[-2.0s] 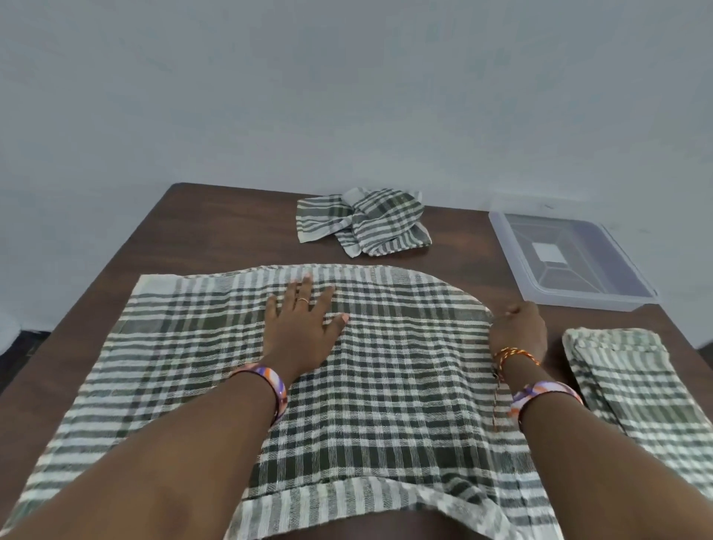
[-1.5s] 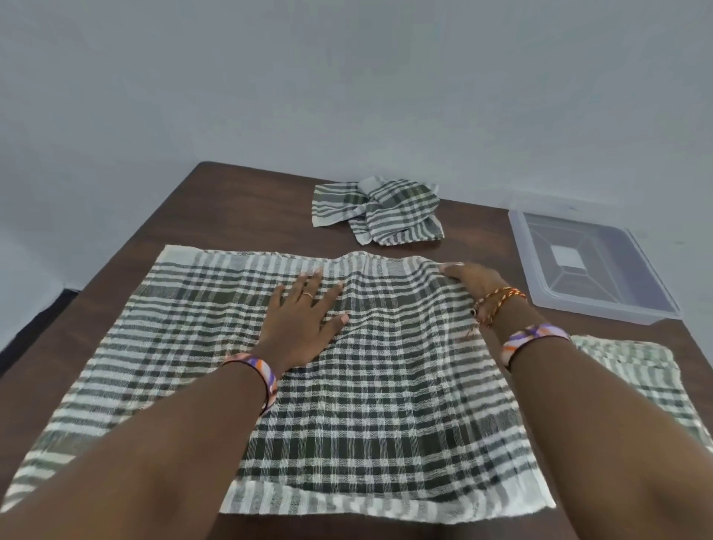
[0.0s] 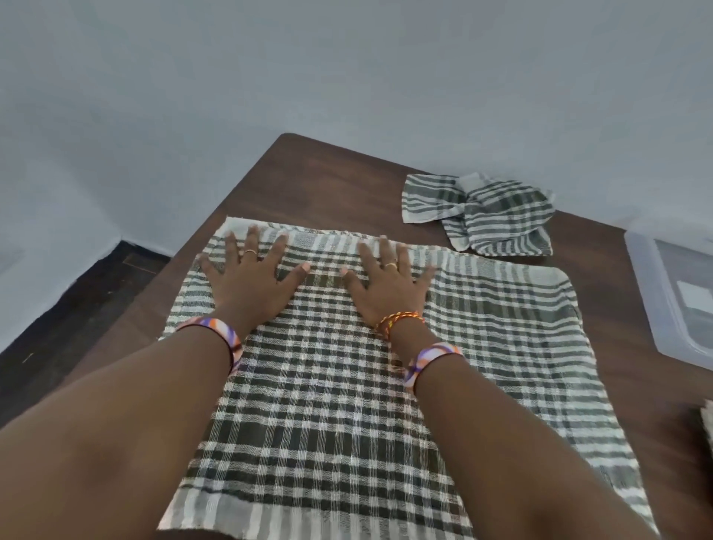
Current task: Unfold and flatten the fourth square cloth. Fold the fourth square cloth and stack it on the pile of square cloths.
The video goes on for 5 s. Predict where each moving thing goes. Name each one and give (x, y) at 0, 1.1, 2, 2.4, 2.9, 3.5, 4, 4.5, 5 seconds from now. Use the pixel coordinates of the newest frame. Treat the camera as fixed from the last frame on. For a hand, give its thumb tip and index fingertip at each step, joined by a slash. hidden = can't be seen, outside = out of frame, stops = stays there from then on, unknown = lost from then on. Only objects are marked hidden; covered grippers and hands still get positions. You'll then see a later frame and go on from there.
green and white checked cloth: (373, 373) (375, 374) (396, 469) (383, 487) (368, 517) outside outside outside outside
left hand: (306, 264)/(283, 229) (377, 316)/(355, 266) (218, 497)/(214, 449) (144, 534)/(130, 496) (197, 492)/(217, 464) outside unknown
right hand: (352, 268)/(369, 241) (417, 324)/(436, 295) outside outside (609, 511)/(606, 463) outside/(534, 517) outside unknown

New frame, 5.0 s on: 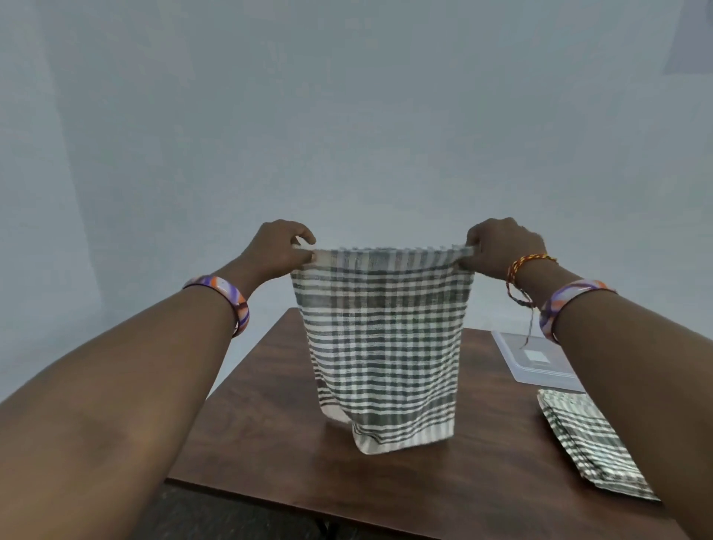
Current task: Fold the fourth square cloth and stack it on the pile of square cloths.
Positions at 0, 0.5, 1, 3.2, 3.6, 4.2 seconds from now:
green and white checked cloth: (384, 345) (371, 331) (356, 261) (360, 397) (319, 399) (371, 380)
left hand: (315, 251)/(311, 246) (319, 236)/(307, 246) (314, 202)/(306, 207) (326, 358)/(327, 367) (302, 362)/(300, 382) (374, 367)/(367, 356)
right hand: (459, 259)/(474, 254) (458, 236)/(466, 240) (425, 213)/(422, 208) (396, 383)/(400, 384) (327, 372)/(327, 371) (394, 367)/(395, 367)

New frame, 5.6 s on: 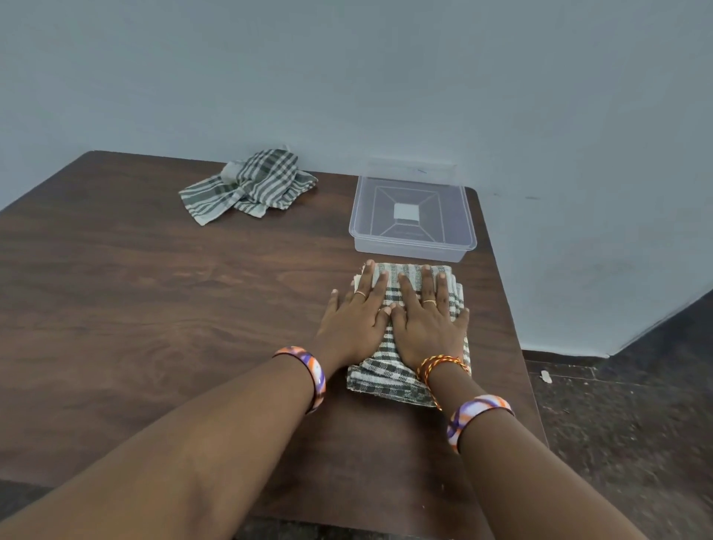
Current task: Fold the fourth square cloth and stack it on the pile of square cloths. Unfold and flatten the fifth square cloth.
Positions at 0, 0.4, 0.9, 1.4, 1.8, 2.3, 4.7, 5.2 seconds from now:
green and white checked cloth: (401, 328) (406, 330) (444, 304) stops
green and white checked cloth: (251, 185) (251, 185) (251, 185) (253, 180) (242, 168) (198, 140) (186, 151) (155, 107)
left hand: (387, 307)/(385, 270) (380, 298)/(384, 265) (227, 234)/(232, 232) (227, 195)/(237, 194) (208, 90)/(219, 88) outside (36, 27)/(37, 25) outside
right hand: (397, 303)/(403, 270) (400, 290)/(405, 277) (249, 238)/(256, 236) (266, 191)/(268, 193) (218, 79)/(221, 68) (300, 66)/(305, 81) (254, 94)/(234, 102) (283, 115)/(293, 102)

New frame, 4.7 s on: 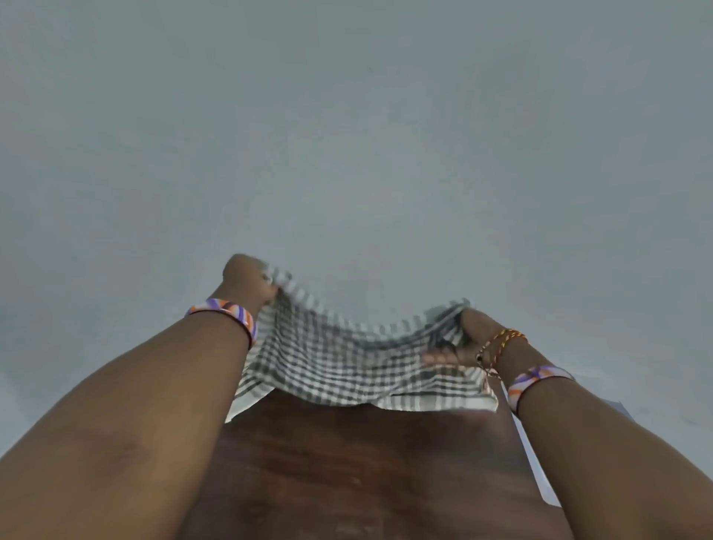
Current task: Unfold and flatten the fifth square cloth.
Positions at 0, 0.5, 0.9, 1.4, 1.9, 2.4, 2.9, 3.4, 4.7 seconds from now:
green and white checked cloth: (356, 359) (334, 317) (333, 451) outside outside outside outside (300, 533) outside
left hand: (270, 255)/(274, 255) (213, 303)/(215, 291) (158, 474)/(163, 445) outside outside (184, 478)/(189, 439) (192, 404)/(169, 408) (241, 431)/(239, 403) (326, 485)/(319, 447)
right hand: (443, 317)/(426, 324) (470, 339)/(470, 322) (501, 472)/(498, 457) outside outside (322, 494)/(328, 466) (260, 447)/(273, 413) (244, 430)/(247, 402) (350, 487)/(364, 447)

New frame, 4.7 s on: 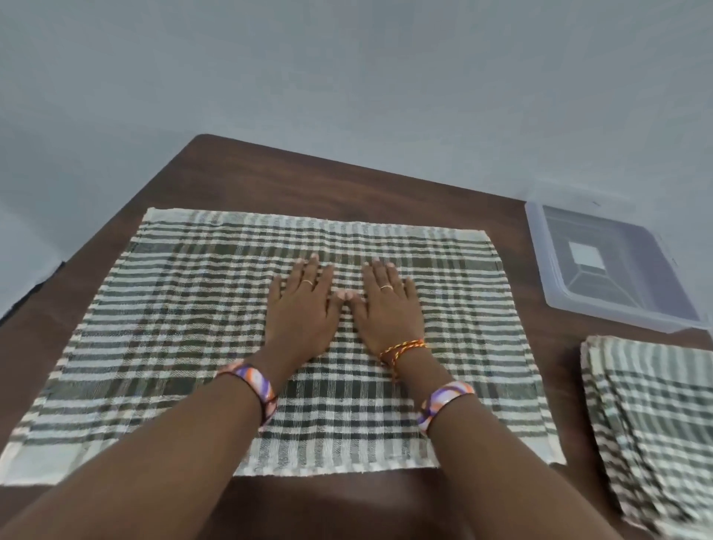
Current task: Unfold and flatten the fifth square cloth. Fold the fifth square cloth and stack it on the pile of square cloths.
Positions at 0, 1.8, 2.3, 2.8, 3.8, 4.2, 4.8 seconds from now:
green and white checked cloth: (312, 334) (292, 408) (305, 380) (237, 482) (184, 401) (145, 410) (218, 376)
left hand: (337, 287)/(328, 257) (65, 480)/(63, 422) (61, 437)/(76, 418) (116, 385)/(145, 313) outside unknown
right hand: (360, 290)/(375, 259) (528, 533)/(592, 525) unknown

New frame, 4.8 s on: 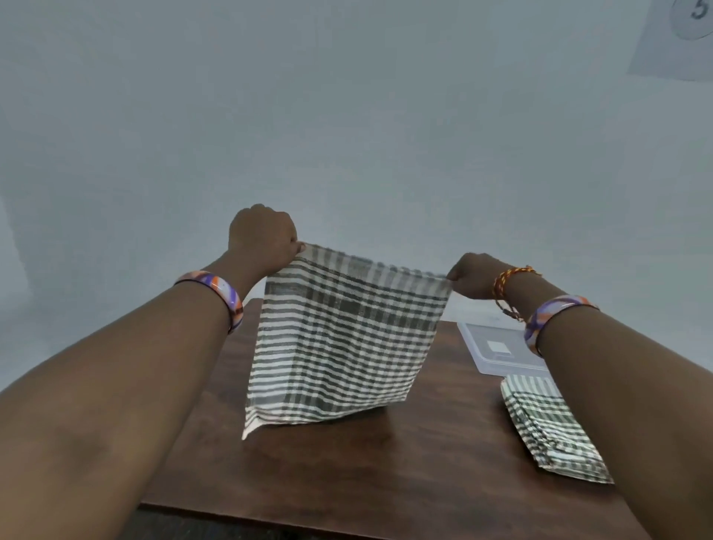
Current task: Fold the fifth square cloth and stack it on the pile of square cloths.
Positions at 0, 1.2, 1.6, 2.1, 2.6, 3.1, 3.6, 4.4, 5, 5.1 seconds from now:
green and white checked cloth: (343, 336) (361, 290) (356, 404) (358, 366) (355, 383) (362, 424) (366, 447) (318, 449) stops
left hand: (304, 232)/(287, 244) (311, 270)/(313, 258) (291, 439)/(295, 434) (310, 324)/(306, 320) (342, 374)/(334, 357) (351, 413)/(340, 389) (354, 436)/(342, 412) (307, 406)/(301, 419) (294, 414)/(283, 382) (293, 417)/(289, 378)
right hand: (454, 280)/(458, 286) (436, 275)/(434, 279) (435, 445)/(433, 435) (406, 338)/(407, 335) (354, 375)/(358, 360) (362, 418)/(366, 394) (385, 433)/(397, 406) (306, 422)/(303, 430) (314, 420)/(319, 398) (309, 428)/(317, 406)

